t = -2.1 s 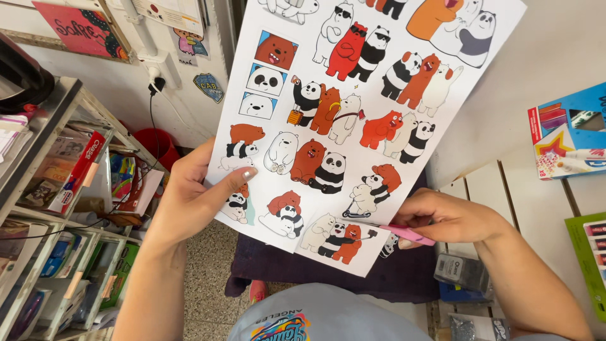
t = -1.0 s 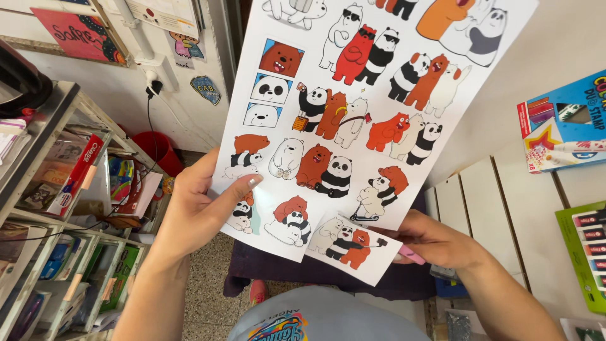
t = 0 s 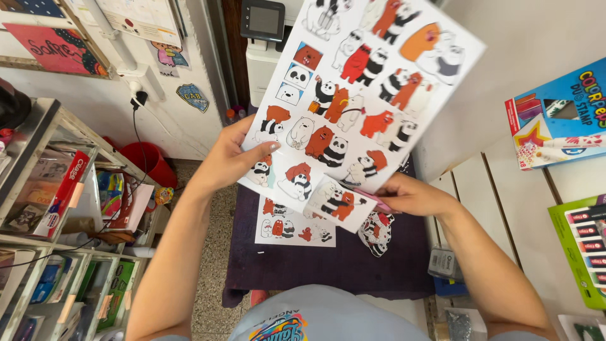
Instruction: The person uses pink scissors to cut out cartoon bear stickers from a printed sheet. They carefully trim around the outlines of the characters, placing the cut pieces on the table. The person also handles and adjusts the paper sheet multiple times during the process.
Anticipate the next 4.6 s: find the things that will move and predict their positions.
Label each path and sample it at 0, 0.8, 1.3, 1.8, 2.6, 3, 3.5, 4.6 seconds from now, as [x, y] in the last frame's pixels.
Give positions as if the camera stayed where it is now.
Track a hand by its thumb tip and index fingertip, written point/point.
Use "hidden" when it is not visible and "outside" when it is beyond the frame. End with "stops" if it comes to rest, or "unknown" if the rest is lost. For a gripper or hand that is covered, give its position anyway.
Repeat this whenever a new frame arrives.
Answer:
large bear sticker sheet: [352, 109] [271, 137] [277, 185] stops
pink scissors: [377, 203] [342, 189] [333, 204] [385, 188] [351, 235] [351, 228] [349, 227] [349, 242]
small three-bear sticker cutout: [341, 204] [318, 196] [315, 214] [353, 199] [320, 198] [323, 196] [320, 195] [320, 207]
left hand: [279, 146]/[284, 125] [259, 185]/[251, 175] [292, 213]/[274, 192] [306, 200]/[306, 185] [326, 207]/[322, 219] [331, 209]/[329, 220] [325, 207]/[321, 222] [315, 212]/[303, 242]
right hand: [373, 201]/[361, 205] [328, 196]/[337, 188] [329, 213]/[333, 203] [365, 196]/[377, 183] [347, 250]/[333, 233] [348, 243]/[334, 233] [345, 241]/[333, 231] [347, 257]/[333, 243]

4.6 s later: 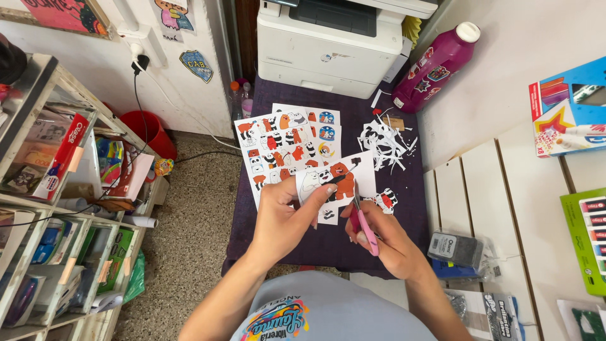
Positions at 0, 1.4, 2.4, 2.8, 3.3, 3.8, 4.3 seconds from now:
pink scissors: [361, 219] [357, 210] [365, 218] [369, 215] [376, 218] [393, 204] [390, 206]
small three-bear sticker cutout: [335, 181] [332, 182] [339, 188] [350, 188] [363, 190] [366, 188] [366, 181]
left hand: [330, 186]/[315, 215] [327, 186]/[315, 211] [345, 194]/[338, 212] [353, 192]/[357, 224] [372, 195]/[375, 228] [367, 197]/[362, 221] [368, 191]/[359, 216]
right hand: [358, 234]/[343, 220] [354, 222]/[342, 213] [357, 218]/[344, 214] [365, 216]/[360, 228] [369, 213]/[363, 222] [387, 216]/[374, 215] [392, 215]/[371, 218]

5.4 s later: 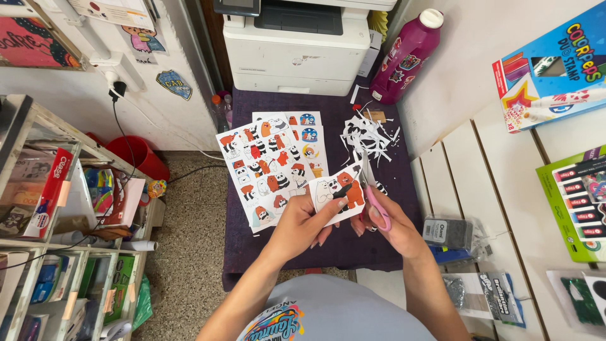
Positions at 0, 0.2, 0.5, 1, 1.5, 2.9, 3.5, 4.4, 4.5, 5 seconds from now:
pink scissors: [370, 196] [375, 194] [391, 192] [389, 193] [385, 193] [374, 194] stops
small three-bear sticker cutout: [338, 193] [341, 190] [358, 170] [357, 161] [349, 164] [341, 149] [343, 151] [344, 157] stops
left hand: [342, 203]/[338, 228] [344, 196]/[338, 219] [355, 170]/[351, 192] [362, 165]/[354, 168] [355, 174]/[346, 175] [349, 166]/[340, 163] [351, 167]/[343, 170] [355, 169]/[345, 173] [356, 170]/[345, 175] [362, 171]/[349, 176]
right hand: [374, 210]/[354, 208] [377, 208]/[360, 211] [392, 205]/[376, 206] [386, 203]/[369, 200] [383, 204]/[363, 200] [373, 208]/[365, 210] stops

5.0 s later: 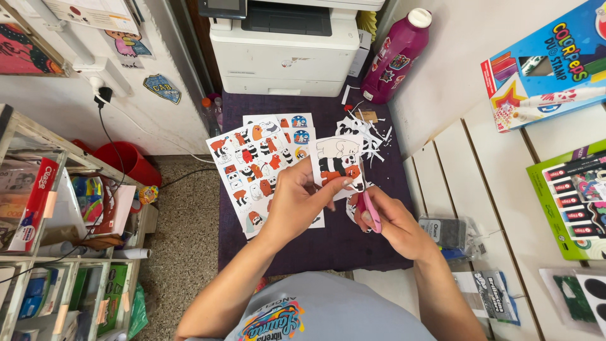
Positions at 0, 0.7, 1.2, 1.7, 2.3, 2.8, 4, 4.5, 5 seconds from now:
pink scissors: [367, 200] [361, 205] [362, 206] [361, 207] [359, 210] [367, 211] [367, 208] [372, 210] [378, 210]
small three-bear sticker cutout: [337, 166] [331, 173] [330, 176] [331, 176] [337, 177] [342, 178] [324, 188] [332, 192] [340, 190]
left hand: [352, 178]/[340, 182] [343, 170]/[340, 185] [340, 174]/[338, 191] [343, 172]/[341, 190] [346, 173]/[343, 190] [352, 176]/[347, 196] [330, 187]/[313, 203] [341, 194]/[323, 208] [346, 191]/[331, 204]
right hand: [364, 212]/[359, 217] [358, 216]/[354, 224] [361, 218]/[344, 216] [359, 215]/[349, 220] [351, 211]/[350, 223] [358, 206]/[358, 218] [368, 222]/[359, 218] [372, 226]/[362, 220] [377, 226]/[370, 223]

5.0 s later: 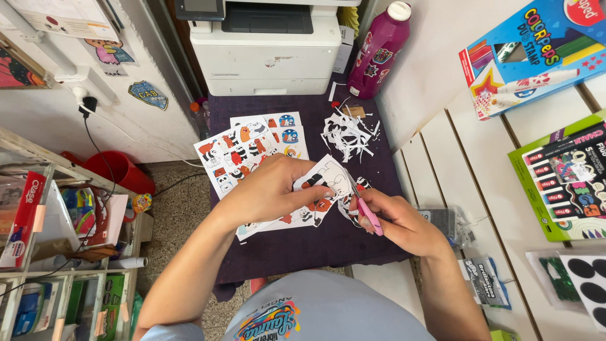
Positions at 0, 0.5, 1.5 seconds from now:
pink scissors: [363, 204] [347, 194] [355, 191]
small three-bear sticker cutout: [322, 186] [321, 155] [328, 164]
left hand: [327, 187]/[313, 200] [342, 172]/[337, 175] [340, 172]/[336, 183]
right hand: [363, 219]/[356, 217] [344, 209]/[337, 198] [349, 203]/[341, 206]

